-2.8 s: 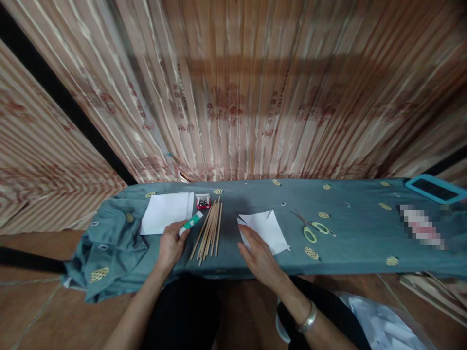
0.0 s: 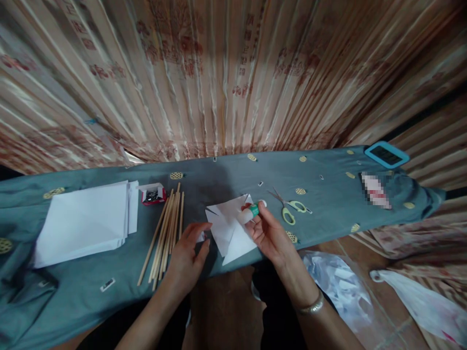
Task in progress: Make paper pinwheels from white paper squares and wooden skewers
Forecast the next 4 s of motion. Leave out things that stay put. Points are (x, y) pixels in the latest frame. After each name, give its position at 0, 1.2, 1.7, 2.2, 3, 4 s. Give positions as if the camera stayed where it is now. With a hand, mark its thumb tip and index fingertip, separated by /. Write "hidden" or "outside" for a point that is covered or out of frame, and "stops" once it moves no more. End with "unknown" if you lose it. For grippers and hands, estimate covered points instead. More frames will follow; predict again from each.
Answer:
green and white glue stick: (252, 212) (245, 217) (242, 220) (241, 219) (252, 213) (243, 226)
left hand: (208, 238)/(213, 228) (236, 248)/(236, 237) stops
right hand: (258, 201)/(252, 205) (238, 223)/(240, 216) (237, 227)/(237, 220) (236, 226)/(237, 219) (244, 217)/(248, 213) (238, 231)/(236, 224)

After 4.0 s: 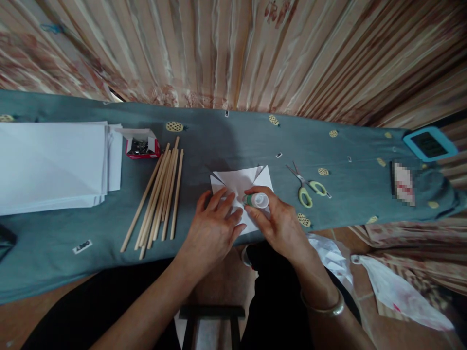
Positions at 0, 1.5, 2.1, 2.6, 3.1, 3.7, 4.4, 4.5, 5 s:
green and white glue stick: (255, 200) (281, 186) (241, 198) (234, 199) (227, 207) (216, 213) (111, 206) stops
white glue stick cap: hidden (196, 216) (195, 213) (199, 215) (198, 220) (184, 230) (76, 227) stops
left hand: (243, 223)/(243, 210) (203, 222)/(197, 204) (203, 221)/(203, 206) (207, 222)/(206, 202) (204, 226)/(207, 205) (198, 232)/(199, 213) unknown
right hand: (249, 206)/(246, 197) (278, 182)/(274, 185) (242, 203)/(241, 189) (229, 210)/(234, 194) (219, 217)/(224, 205) (206, 228)/(212, 214) (249, 239)/(248, 219) (249, 240)/(246, 221) (247, 244)/(244, 223)

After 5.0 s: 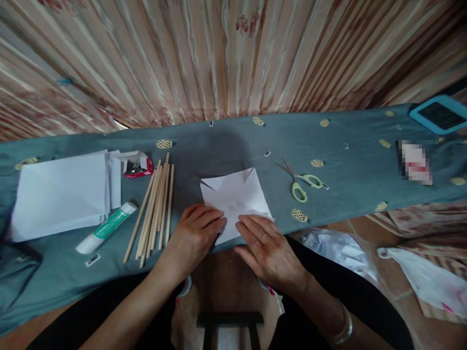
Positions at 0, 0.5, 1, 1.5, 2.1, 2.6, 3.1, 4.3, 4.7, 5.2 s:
left hand: (221, 227)/(228, 223) (227, 233)/(234, 225) (228, 220)/(230, 222) (231, 217)/(230, 213) (232, 214)/(231, 211) (231, 214)/(230, 212) (230, 214)/(229, 213) (237, 248)/(244, 237) (225, 240)/(234, 237) (217, 238)/(229, 225)
right hand: (239, 246)/(234, 226) (245, 246)/(239, 227) (240, 253)/(243, 222) (241, 245)/(244, 218) (235, 244)/(241, 215) (229, 241)/(238, 212) (230, 233)/(234, 211) (276, 224)/(262, 203) (269, 229)/(259, 210) (251, 230)/(242, 226)

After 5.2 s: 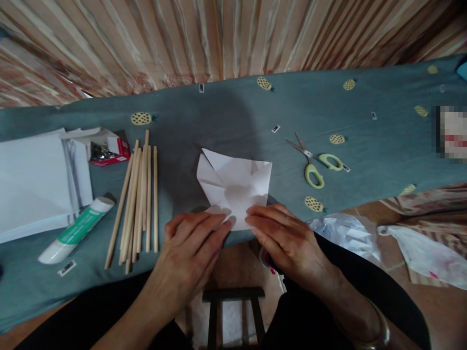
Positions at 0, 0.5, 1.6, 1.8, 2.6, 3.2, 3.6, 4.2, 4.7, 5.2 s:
left hand: (215, 237)/(229, 221) (223, 243)/(237, 225) (224, 239)/(235, 223) (224, 239)/(235, 223) (225, 238)/(234, 222) (226, 231)/(234, 225) (227, 226)/(234, 229) (226, 224)/(234, 219) (205, 211)/(213, 204) (204, 206)/(214, 197)
right hand: (257, 228)/(245, 222) (243, 210)/(243, 188) (240, 209)/(237, 192) (240, 209)/(235, 191) (237, 214)/(226, 193) (234, 214)/(222, 196) (232, 214)/(223, 201) (261, 187)/(250, 172) (271, 192)/(260, 180) (256, 221)/(254, 203)

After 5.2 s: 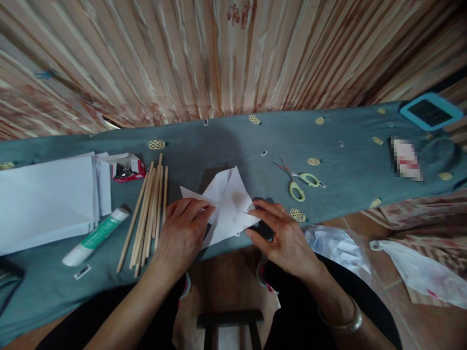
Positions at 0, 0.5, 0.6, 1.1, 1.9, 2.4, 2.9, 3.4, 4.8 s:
left hand: (207, 215)/(214, 208) (208, 217)/(222, 208) (208, 217)/(222, 208) (210, 218)/(222, 208) (210, 222)/(221, 212) (212, 225)/(223, 217) (213, 225)/(222, 217) (213, 225)/(223, 218) (210, 220)/(222, 211)
right hand: (250, 229)/(248, 213) (256, 223)/(245, 213) (256, 222)/(245, 214) (244, 220)/(238, 216) (230, 211)/(227, 213) (230, 208)/(227, 212) (230, 208)/(228, 211) (230, 208)/(227, 210) (235, 218)/(219, 209)

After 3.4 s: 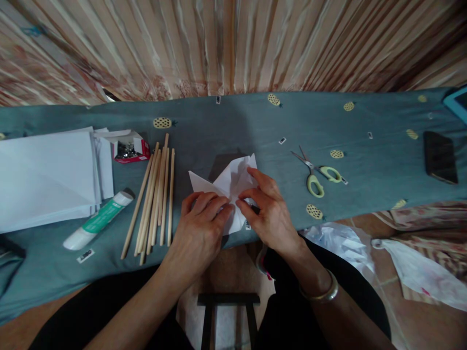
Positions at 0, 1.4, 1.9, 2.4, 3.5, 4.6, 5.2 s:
white paper square with diagonal cuts: (230, 197) (230, 192) (230, 191) (229, 190) (231, 196) (230, 190) (225, 185)
left hand: (223, 217)/(233, 209) (222, 212)/(235, 202) (223, 214)/(239, 206) (222, 214)/(238, 207) (233, 223)/(245, 210) (220, 221)/(232, 212) (245, 235)/(251, 225)
right hand: (242, 200)/(238, 201) (247, 210)/(229, 199) (241, 210)/(229, 196) (242, 208)/(230, 195) (245, 212)/(234, 199) (275, 214)/(262, 201) (273, 191)/(265, 176)

